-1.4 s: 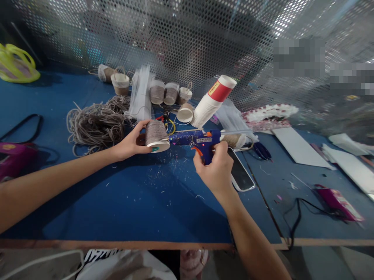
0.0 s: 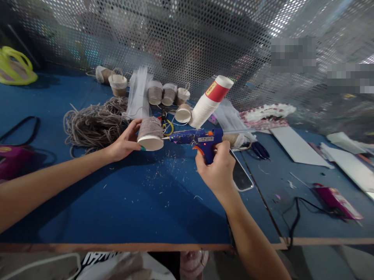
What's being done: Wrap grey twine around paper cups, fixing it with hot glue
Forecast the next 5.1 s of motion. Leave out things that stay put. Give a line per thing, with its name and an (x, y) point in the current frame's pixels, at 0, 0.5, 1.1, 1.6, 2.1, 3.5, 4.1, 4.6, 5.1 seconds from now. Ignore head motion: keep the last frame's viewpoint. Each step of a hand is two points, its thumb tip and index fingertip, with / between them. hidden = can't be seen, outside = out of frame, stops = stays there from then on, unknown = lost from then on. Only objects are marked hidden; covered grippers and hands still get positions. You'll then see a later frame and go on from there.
left hand: (150, 147)/(154, 120) (146, 143)/(152, 120) (153, 146)/(151, 111) (155, 151)/(158, 117) (154, 151)/(156, 117) (158, 148)/(150, 113) (156, 146)/(149, 113) (154, 147)/(149, 113) (150, 146)/(158, 121)
right hand: (206, 150)/(216, 150) (206, 150)/(216, 149) (196, 143)/(212, 147) (177, 165)/(178, 151) (177, 161)/(183, 146) (180, 177)/(171, 167) (184, 167)/(186, 163) (183, 164)/(182, 159) (178, 169)/(176, 168)

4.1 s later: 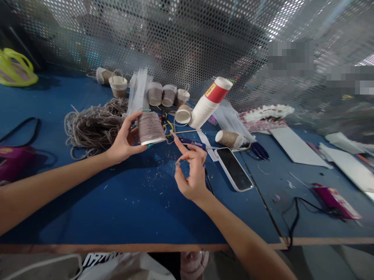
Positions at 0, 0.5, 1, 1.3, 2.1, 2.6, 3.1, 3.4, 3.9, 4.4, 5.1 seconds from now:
paper cup wrapped in grey twine: (151, 128) (151, 130) (152, 139) (149, 138) (152, 132) (152, 137) (149, 133) (149, 131) (144, 124) (144, 126) (145, 129)
blue hot glue gun: (197, 145) (197, 145) (197, 145) (197, 145) (197, 145) (197, 145) (197, 145) (197, 145) (197, 145) (194, 147) (205, 135)
left hand: (157, 147)/(149, 114) (155, 148)/(150, 114) (150, 147)/(159, 122) (145, 141)/(157, 120) (153, 152)/(153, 116) (160, 156)/(158, 118) (158, 158)/(152, 120) (158, 154)/(151, 120) (158, 144)/(142, 113) unknown
right hand: (184, 168)/(186, 163) (183, 164)/(183, 159) (178, 170)/(176, 169) (181, 169)/(176, 171) (186, 164)/(188, 155) (173, 171)/(176, 163) (176, 168)/(175, 164) (179, 164)/(180, 160) (180, 168)/(176, 166) (191, 149)/(206, 150) (202, 145)/(213, 147)

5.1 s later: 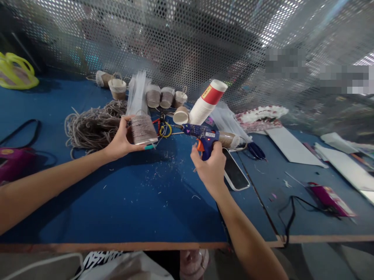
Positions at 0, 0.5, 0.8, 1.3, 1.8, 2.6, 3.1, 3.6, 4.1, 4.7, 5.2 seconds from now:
blue hot glue gun: (202, 135) (191, 142) (186, 143) (185, 143) (187, 142) (192, 140) (193, 140) (197, 143) (199, 145) stops
left hand: (153, 148)/(144, 120) (153, 148)/(143, 110) (154, 149)/(147, 110) (155, 149)/(148, 110) (155, 147)/(148, 112) (153, 145)/(145, 111) (151, 146)/(144, 111) (154, 147)/(147, 111) (155, 147)/(150, 115) stops
right hand: (199, 145)/(210, 147) (189, 151)/(203, 153) (187, 152)/(199, 155) (188, 152)/(198, 155) (191, 152)/(199, 155) (196, 151)/(204, 153) (198, 151)/(204, 150) (198, 144)/(214, 145) (176, 169)/(171, 164) (175, 167)/(173, 162) (182, 161)/(181, 157)

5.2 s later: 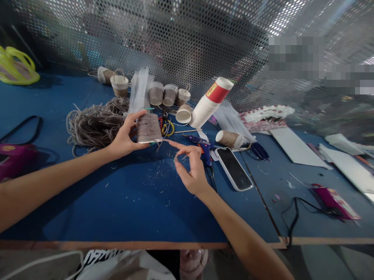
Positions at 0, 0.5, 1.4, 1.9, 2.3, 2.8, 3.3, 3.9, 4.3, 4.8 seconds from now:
paper cup wrapped in grey twine: (149, 128) (149, 128) (147, 128) (151, 128) (153, 129) (152, 128) (153, 130) (152, 132) (154, 135) (154, 136)
left hand: (157, 144)/(153, 111) (158, 146)/(153, 111) (157, 144)/(151, 111) (156, 145)/(150, 111) (161, 148)/(152, 117) (159, 149)/(150, 115) (160, 150)/(151, 119) (157, 149)/(152, 119) (159, 150)/(156, 122) (159, 151)/(157, 123)
right hand: (185, 160)/(184, 157) (178, 167)/(176, 164) unknown

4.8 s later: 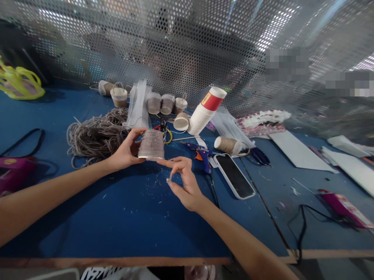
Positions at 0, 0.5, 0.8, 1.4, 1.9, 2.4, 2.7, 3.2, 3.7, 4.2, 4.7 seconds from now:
paper cup wrapped in grey twine: (152, 145) (152, 143) (151, 142) (151, 140) (151, 141) (151, 141) (156, 153) (154, 153) (153, 148) stops
left hand: (157, 160)/(154, 132) (157, 160)/(152, 130) (157, 160)/(151, 130) (156, 158)/(150, 128) (157, 159)/(150, 130) (158, 162)/(152, 131) (162, 176)/(163, 139) (159, 174)/(160, 139) (159, 170)/(157, 135) stops
right hand: (178, 178)/(180, 177) (183, 174)/(186, 172) (176, 179)/(173, 178) (184, 173)/(182, 171) (178, 178)/(171, 178) (170, 176)/(179, 166) (168, 171)/(185, 167) (172, 184)/(191, 180) (174, 184)/(186, 181) (174, 184)/(188, 179) (177, 185)/(190, 181)

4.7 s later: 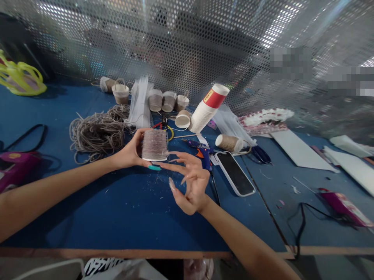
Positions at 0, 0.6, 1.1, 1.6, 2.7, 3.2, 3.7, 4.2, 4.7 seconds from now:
paper cup wrapped in grey twine: (155, 145) (152, 141) (150, 138) (140, 134) (148, 134) stops
blue hot glue gun: (203, 152) (203, 152) (203, 152) (200, 150) (192, 147) (190, 147) (189, 147) (192, 147) (196, 146)
left hand: (161, 167)/(159, 132) (159, 162)/(159, 132) (160, 159)/(154, 124) (157, 159)/(138, 120) (158, 155)/(148, 125) stops
right hand: (178, 182)/(192, 177) (185, 171)/(196, 165) (187, 170)/(191, 164) (199, 153)/(216, 156) (194, 156)/(203, 161) (195, 157)/(200, 159) (196, 157)/(200, 158) (198, 157)/(200, 156) (201, 157)/(204, 157)

